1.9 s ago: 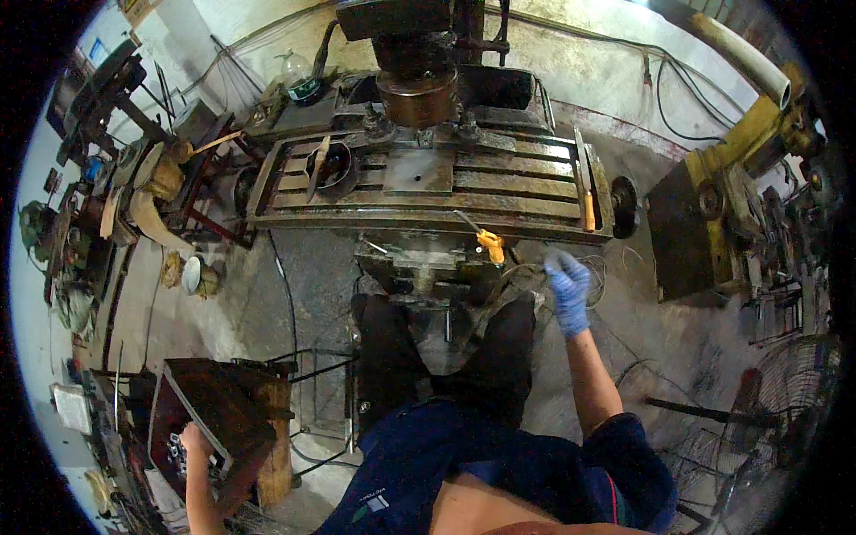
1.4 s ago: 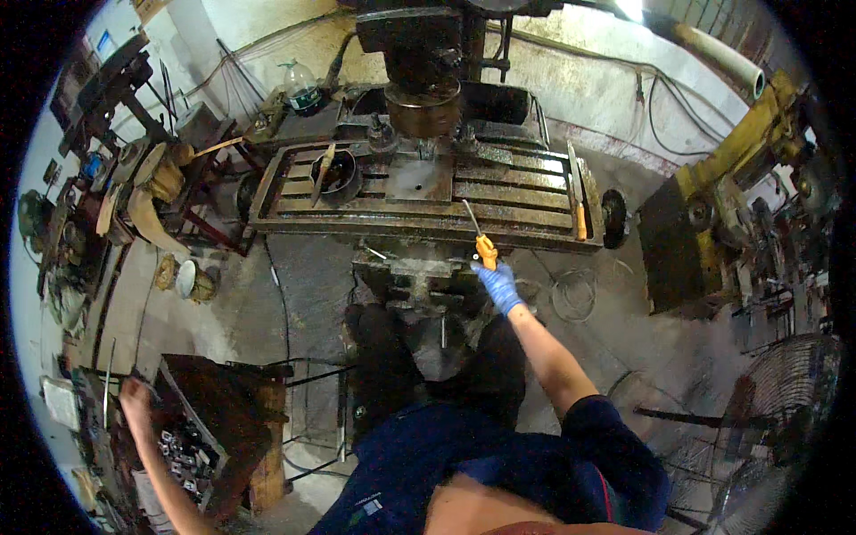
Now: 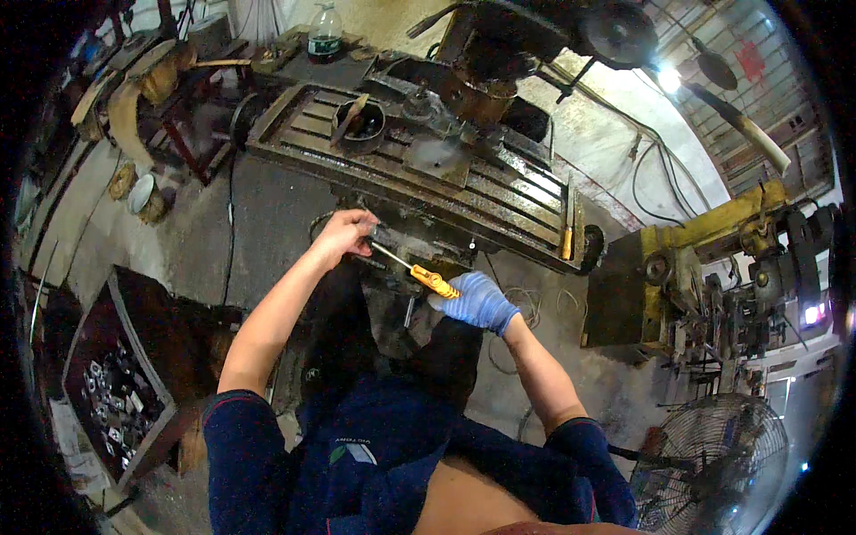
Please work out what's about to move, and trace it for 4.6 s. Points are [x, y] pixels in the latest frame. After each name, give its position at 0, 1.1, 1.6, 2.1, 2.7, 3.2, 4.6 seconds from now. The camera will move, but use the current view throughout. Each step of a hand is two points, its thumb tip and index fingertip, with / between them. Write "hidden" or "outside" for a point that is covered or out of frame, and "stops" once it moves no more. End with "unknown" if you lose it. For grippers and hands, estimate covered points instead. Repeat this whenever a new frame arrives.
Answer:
yellow air blow gun: [431, 280] [496, 211] [479, 243] stops
wooden-handled oil brush: [350, 118] [350, 118] [350, 118] [350, 118] [350, 118] [350, 118] [438, 136]
long feed lever with pipe handle: [742, 128] [742, 128] [742, 128] [742, 128] [685, 172] [679, 172] [666, 172]
small square metal block: [370, 230] [437, 146] [451, 137] stops
left hand: [371, 227]/[375, 223] [429, 155]/[435, 142] [445, 146]/[446, 137] [442, 138]/[434, 127] [446, 141]/[436, 127] [393, 130]/[388, 106] [424, 141]/[425, 136]
right hand: [431, 302]/[451, 301] [488, 229]/[491, 225] [492, 269]/[500, 263] [643, 222]/[649, 213] [726, 250]/[708, 221] [715, 238]/[697, 216] [703, 239]/[676, 228]

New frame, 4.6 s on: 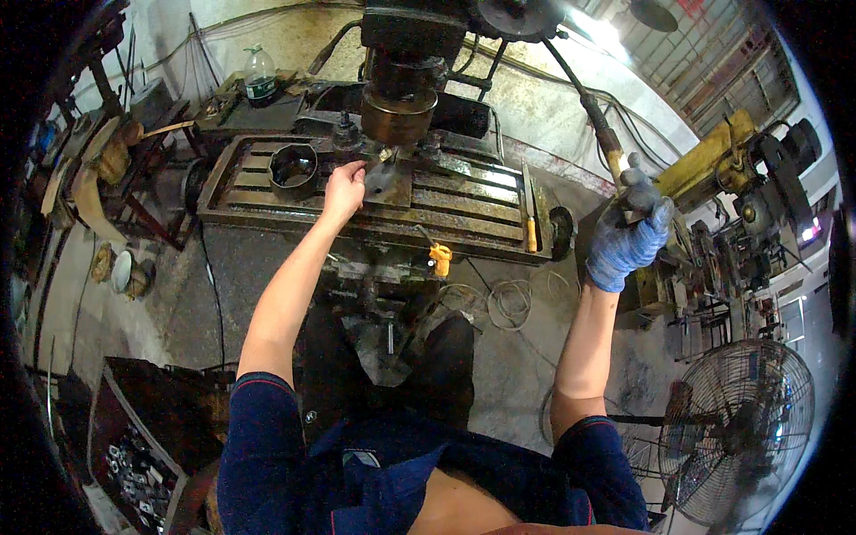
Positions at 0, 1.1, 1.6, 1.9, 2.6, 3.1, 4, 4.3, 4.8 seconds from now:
yellow air blow gun: [440, 257] [440, 257] [440, 257] [440, 257] [440, 257] [424, 256] [412, 276] [371, 309] [334, 340]
wooden-handled oil brush: [374, 162] [386, 167] [389, 169] [392, 166] [330, 157] [283, 162] stops
long feed lever with pipe handle: [609, 142] [607, 147] [650, 152] [668, 164] hidden hidden [680, 42] stops
small square metal block: [387, 156] hidden hidden hidden hidden hidden hidden [311, 280] [287, 300]
left hand: [363, 170]/[364, 164] [361, 179]/[365, 172] [357, 174]/[360, 172] [360, 170]/[362, 167] [302, 176]/[302, 167] [272, 188]/[268, 176] [263, 283]/[266, 273] [304, 270]/[308, 268] [289, 277]/[293, 280]
right hand: [665, 206]/[633, 201] [648, 210]/[623, 184] [669, 200]/[687, 166] [677, 165]/[715, 148] [631, 189]/[639, 166] [423, 274]/[428, 266] [417, 300]/[426, 285] [385, 337]/[397, 326] [349, 368]/[366, 351]

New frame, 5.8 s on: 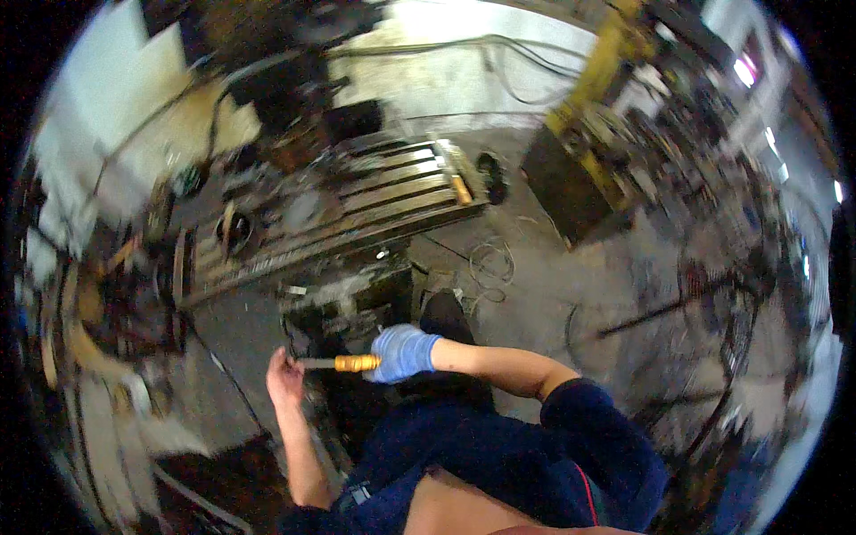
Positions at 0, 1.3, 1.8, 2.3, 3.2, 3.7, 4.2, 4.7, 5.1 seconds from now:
yellow air blow gun: [352, 362] [358, 212] [360, 355] [346, 374] [364, 365] [352, 302] [404, 210] [391, 248] [390, 250]
small square metal block: [290, 361] [298, 353] [304, 354] [241, 477] hidden hidden hidden hidden hidden
small square metal block: hidden hidden hidden hidden outside [223, 305] [303, 205] [302, 210] [308, 191]
left hand: [280, 354]/[283, 348] [291, 356]/[290, 347] [296, 347]/[296, 338] [223, 488]/[218, 476] outside [218, 298]/[221, 297] [301, 216]/[302, 201] [300, 218]/[298, 208] [309, 199]/[306, 191]
right hand: [371, 375]/[392, 361] [370, 231]/[390, 223] [383, 360]/[395, 344] [379, 382]/[378, 367] [386, 377]/[384, 362] [368, 318]/[375, 307] [405, 233]/[405, 225] [398, 257]/[403, 252] [448, 270]/[449, 267]

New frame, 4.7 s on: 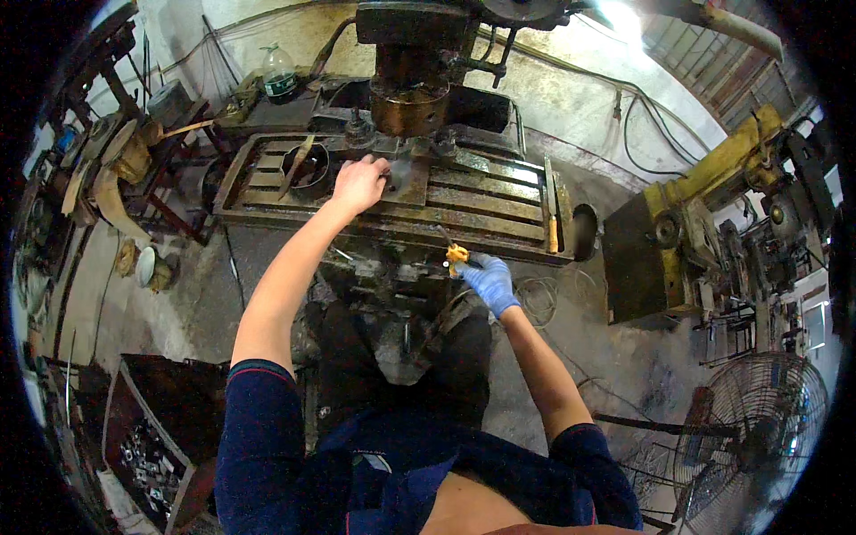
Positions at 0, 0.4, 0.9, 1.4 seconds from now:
long feed lever with pipe handle: [729, 25] [729, 25] [729, 25] [689, 105]
small square metal block: [385, 173] [401, 156] stops
left hand: [379, 180]/[382, 168] [398, 165]/[398, 155] [393, 159]/[381, 154] [399, 157]/[386, 152]
right hand: [458, 267]/[464, 262] [500, 305]/[502, 302] [695, 154]/[700, 132] [743, 146]/[741, 125]

